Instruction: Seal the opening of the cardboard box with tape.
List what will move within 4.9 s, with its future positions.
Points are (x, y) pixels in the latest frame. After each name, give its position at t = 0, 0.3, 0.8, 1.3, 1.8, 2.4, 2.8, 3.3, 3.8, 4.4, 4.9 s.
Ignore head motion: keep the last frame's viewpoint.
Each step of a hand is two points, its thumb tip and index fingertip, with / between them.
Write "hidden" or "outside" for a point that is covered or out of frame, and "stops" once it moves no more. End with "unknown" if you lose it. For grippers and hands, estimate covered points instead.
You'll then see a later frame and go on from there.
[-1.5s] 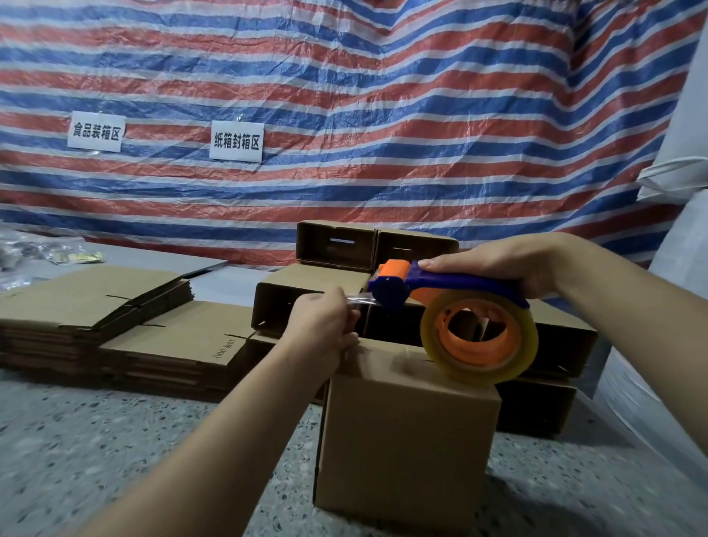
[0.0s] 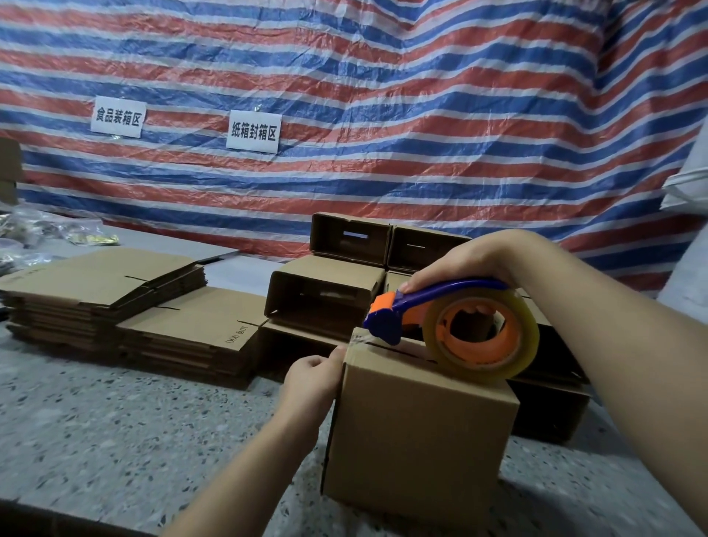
blue and orange tape dispenser: (462, 326) (461, 327) (458, 326) (531, 350) (527, 349) (573, 385) (637, 385) (538, 432) (530, 467) (548, 464) (548, 464)
left hand: (343, 339)/(339, 372) (326, 358)/(309, 360) (388, 349)/(377, 311) (388, 350)/(372, 317) (463, 391)/(424, 339) (526, 419)/(478, 332) (531, 431)/(499, 354) (533, 428)/(510, 360) (532, 427)/(508, 362) (533, 435)/(502, 353) (397, 319)/(369, 290)
right hand: (400, 285)/(420, 296) (401, 287)/(418, 300) (401, 288)/(422, 298) (471, 316)/(509, 329) (482, 318)/(519, 327) (533, 344)/(573, 360) (600, 352)/(617, 368) (527, 411)/(574, 422) (545, 391)/(565, 417) (495, 357)/(453, 370) (538, 397)/(510, 366)

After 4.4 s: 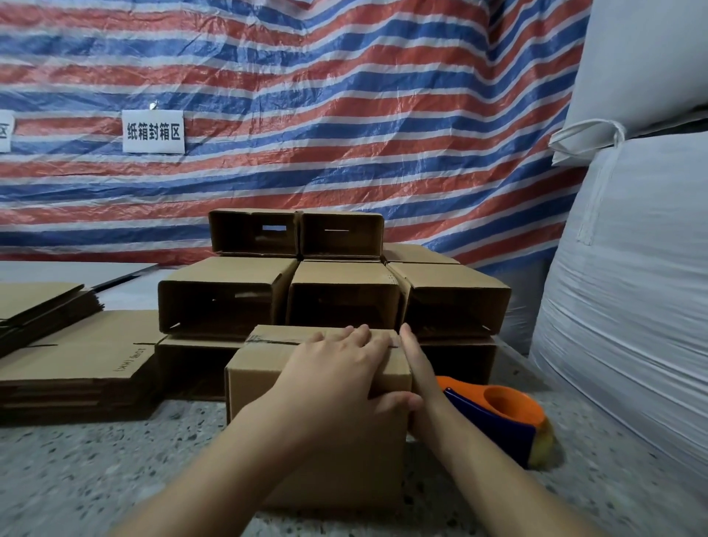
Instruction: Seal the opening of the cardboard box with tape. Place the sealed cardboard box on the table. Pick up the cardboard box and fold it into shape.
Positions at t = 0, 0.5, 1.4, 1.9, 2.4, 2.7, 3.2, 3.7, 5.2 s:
small brown cardboard box: (319, 419) (312, 424) (314, 458) hidden (198, 180) (196, 210) (151, 213) stops
small brown cardboard box: (80, 344) (80, 344) (80, 344) (80, 344) (80, 344) (80, 344) (80, 344) (80, 344) outside
left hand: (418, 397)/(394, 324) (256, 312)/(240, 285) (260, 384)/(259, 402) (188, 115)/(204, 154) (181, 161)/(191, 190) (182, 194)/(198, 219) (137, 197)/(150, 213) (89, 281)/(97, 296) outside
right hand: (399, 327)/(363, 348) (418, 360)/(404, 334) (386, 388)/(396, 397) (348, 135)/(335, 180) (291, 169)/(296, 193) (283, 191)/(302, 215) (313, 183)/(312, 222) (267, 242)/(278, 276) (222, 166)/(231, 202)

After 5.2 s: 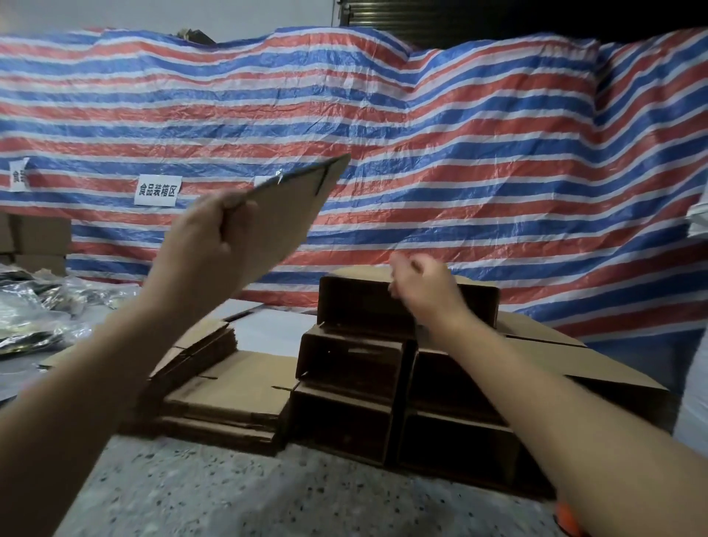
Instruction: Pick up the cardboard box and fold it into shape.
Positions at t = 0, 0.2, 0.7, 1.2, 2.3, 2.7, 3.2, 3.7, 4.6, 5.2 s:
small brown cardboard box: (277, 221) (348, 239) (451, 403) (458, 488) (486, 510) (486, 511) (488, 511) (486, 509) (485, 525) (489, 530)
left hand: (246, 199)/(257, 195) (279, 156)/(293, 182) (389, 312)/(376, 307) (398, 378)/(388, 398) (396, 393)/(437, 424) (434, 419)/(443, 426) (421, 413)/(437, 419) (429, 411)/(440, 421) (423, 411)/(440, 417) (536, 478)/(512, 415)
right hand: (389, 250)/(388, 279) (466, 159)/(453, 178) (550, 305)/(531, 333) (553, 387)/(544, 412) (566, 420)/(525, 442) (581, 417)/(524, 430) (562, 428)/(531, 460) (556, 420)/(527, 414) (552, 443)/(522, 441) (586, 457)/(610, 472)

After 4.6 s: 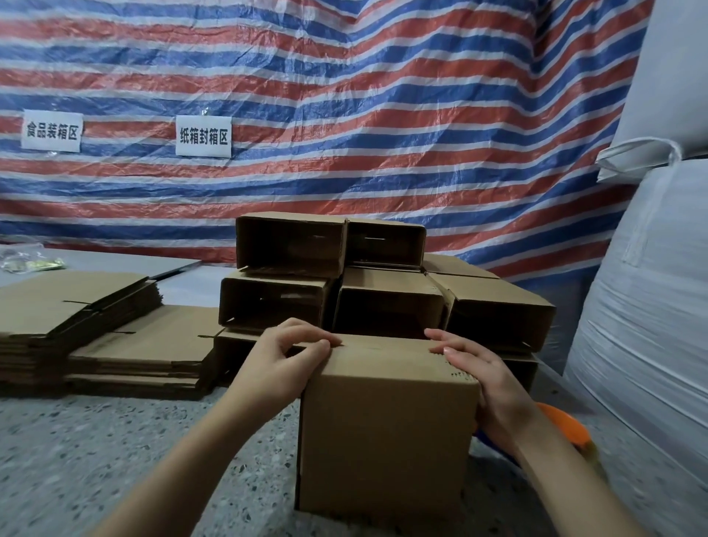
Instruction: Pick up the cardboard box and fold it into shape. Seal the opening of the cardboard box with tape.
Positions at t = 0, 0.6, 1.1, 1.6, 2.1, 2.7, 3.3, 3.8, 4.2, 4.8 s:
blue and orange tape dispenser: (561, 434) (561, 434) (513, 348) (360, 283) (364, 276) (402, 290) (348, 307) (363, 314) (375, 314) (473, 317)
left hand: (331, 335)/(347, 339) (417, 376)/(414, 332) (414, 364)/(408, 335) (344, 295)/(370, 309) (346, 266)/(362, 281) (298, 303)/(310, 311) (303, 347)/(297, 375) (290, 334)/(295, 366) (343, 354)/(313, 319) (350, 357)/(332, 319)
right hand: (445, 352)/(423, 354) (481, 365)/(500, 375) (508, 336)/(525, 365) (416, 249)/(414, 277) (412, 250)/(408, 281) (414, 266)/(423, 289) (375, 283)/(399, 296) (372, 284)/(395, 296) (372, 285)/(393, 294) (452, 302)/(485, 313)

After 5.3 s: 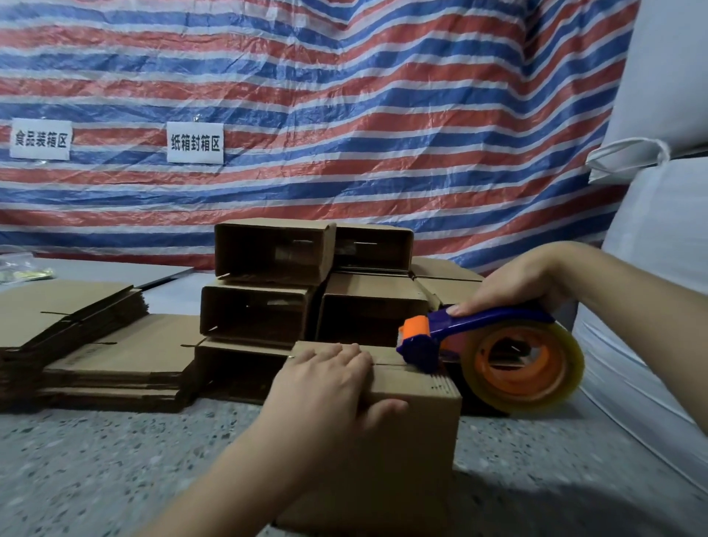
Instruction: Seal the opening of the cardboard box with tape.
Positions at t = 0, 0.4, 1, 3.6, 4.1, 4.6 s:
blue and orange tape dispenser: (501, 354) (552, 376) (562, 399) (511, 424) stops
small brown cardboard box: (371, 441) (368, 440) (362, 437) (350, 444) (435, 200) (390, 239)
left hand: (408, 401)/(379, 343) (431, 398)/(383, 346) (459, 409)/(444, 349) (267, 377)/(269, 402) (398, 143)/(365, 118) (372, 195)/(357, 201)
right hand: (447, 319)/(473, 336) (495, 341)/(522, 369) (500, 399)/(530, 385) (432, 393)/(438, 421) (515, 147)/(486, 178) (450, 202)/(444, 226)

